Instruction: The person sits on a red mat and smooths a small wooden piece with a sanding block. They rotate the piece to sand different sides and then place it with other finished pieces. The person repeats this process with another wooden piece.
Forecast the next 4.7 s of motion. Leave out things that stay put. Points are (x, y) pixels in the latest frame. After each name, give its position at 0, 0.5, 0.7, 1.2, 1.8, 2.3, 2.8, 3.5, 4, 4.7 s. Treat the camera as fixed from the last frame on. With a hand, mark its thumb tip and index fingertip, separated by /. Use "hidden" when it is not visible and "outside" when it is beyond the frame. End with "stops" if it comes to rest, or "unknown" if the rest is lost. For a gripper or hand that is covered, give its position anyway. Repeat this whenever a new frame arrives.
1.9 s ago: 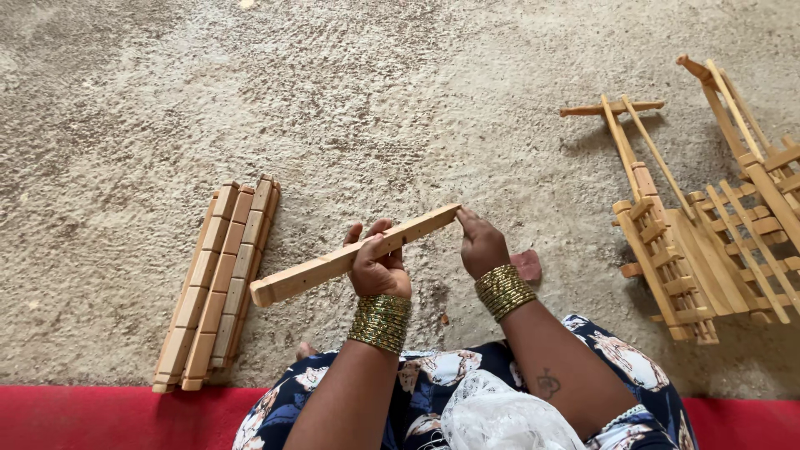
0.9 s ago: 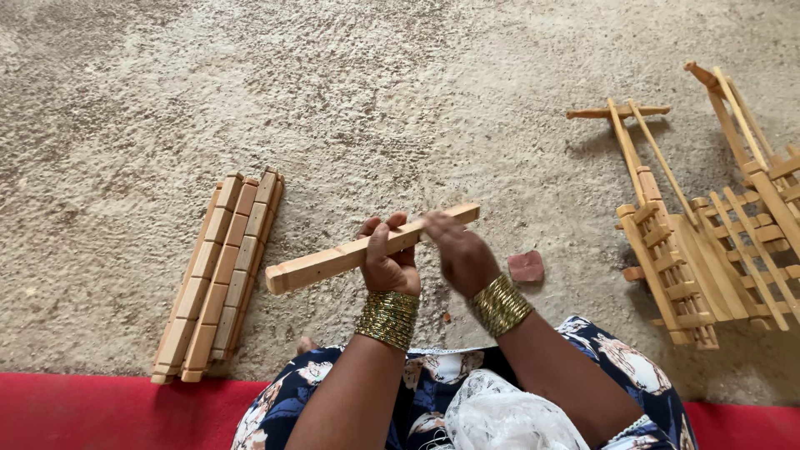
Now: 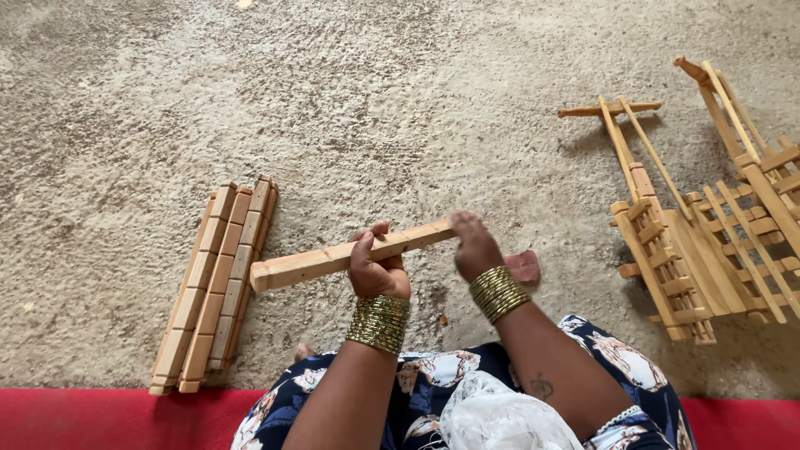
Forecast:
notched wooden bar: (362, 251) (361, 250) (358, 248) (354, 249) (284, 247) (270, 243) (297, 230) (419, 240) (439, 261) (446, 267)
small folded sandpaper piece: hidden hidden hidden hidden (418, 247) (408, 251) (414, 262) (414, 235) (440, 217) (452, 209)
left hand: (368, 236)/(364, 231) (372, 238)/(361, 230) (372, 239)/(360, 231) (357, 233)/(352, 231) (335, 230)/(339, 236) (346, 236)/(333, 232) (352, 242)/(346, 234) (405, 232)/(436, 244) (425, 245)/(450, 261) (435, 256)/(455, 274)
right hand: (460, 239)/(446, 219) (446, 242)/(427, 229) (445, 245)/(427, 233) (458, 244)/(441, 226) (440, 252)/(428, 219) (424, 253)/(407, 229) (423, 278)/(406, 258) (419, 246)/(409, 234) (441, 226)/(428, 220) (444, 217)/(436, 217)

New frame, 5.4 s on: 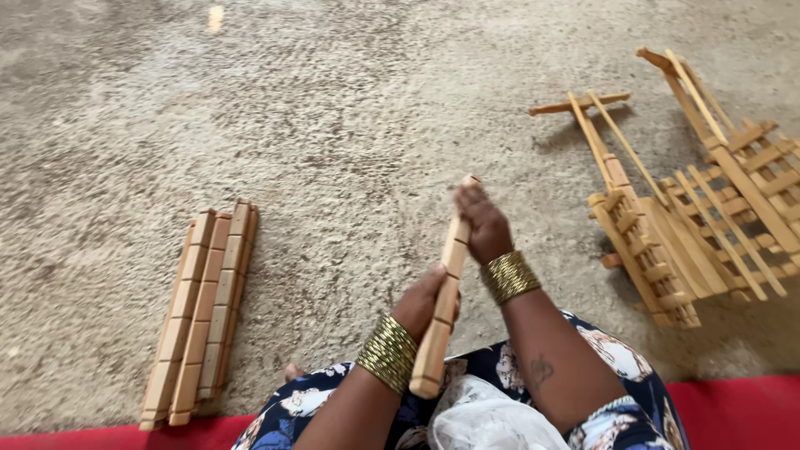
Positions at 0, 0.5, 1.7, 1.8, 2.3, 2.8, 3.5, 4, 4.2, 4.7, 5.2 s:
notched wooden bar: (449, 284) (407, 262) (440, 275) (419, 265) (446, 260) (443, 273) (424, 263) (457, 281) (419, 261) (451, 283) (418, 265)
small folded sandpaper piece: (458, 200) hidden hidden hidden (458, 218) (449, 228) hidden hidden hidden hidden hidden
left hand: (442, 267)/(456, 291) (406, 253)/(420, 254) (426, 258)/(445, 273) (416, 246)/(431, 256) (452, 275)/(447, 244) (429, 266)/(442, 255) (414, 253)/(418, 234) (450, 277)/(450, 257) (414, 249)/(425, 234) (447, 274)/(449, 252) (420, 260)/(426, 234)
right hand: (450, 207)/(441, 196) (420, 236)/(407, 218) (433, 224)/(423, 214) (432, 240)/(417, 233) (469, 239)/(449, 238) (454, 232)/(440, 226) (442, 254)/(421, 246) (468, 215)/(453, 204) (439, 236)/(423, 238) (467, 221)/(450, 207) (450, 226)/(431, 225)

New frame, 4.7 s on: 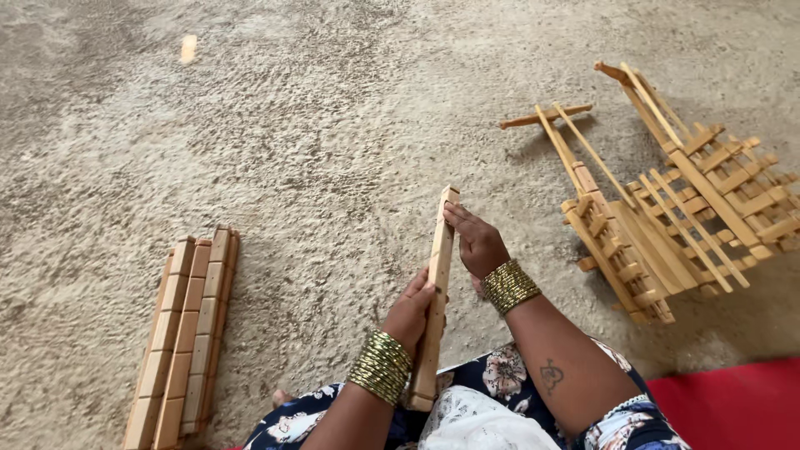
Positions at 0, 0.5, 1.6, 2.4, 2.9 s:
notched wooden bar: (436, 295) (403, 279) (388, 282) (381, 278) (375, 274)
left hand: (432, 287)/(432, 265) (404, 275)/(409, 249) (382, 282)/(401, 256) (367, 269)/(396, 258) (355, 263)/(393, 239)
right hand: (448, 233)/(430, 220) (431, 239)/(413, 239) (427, 246)/(408, 242) (419, 252)/(405, 242) (423, 245)/(411, 232)

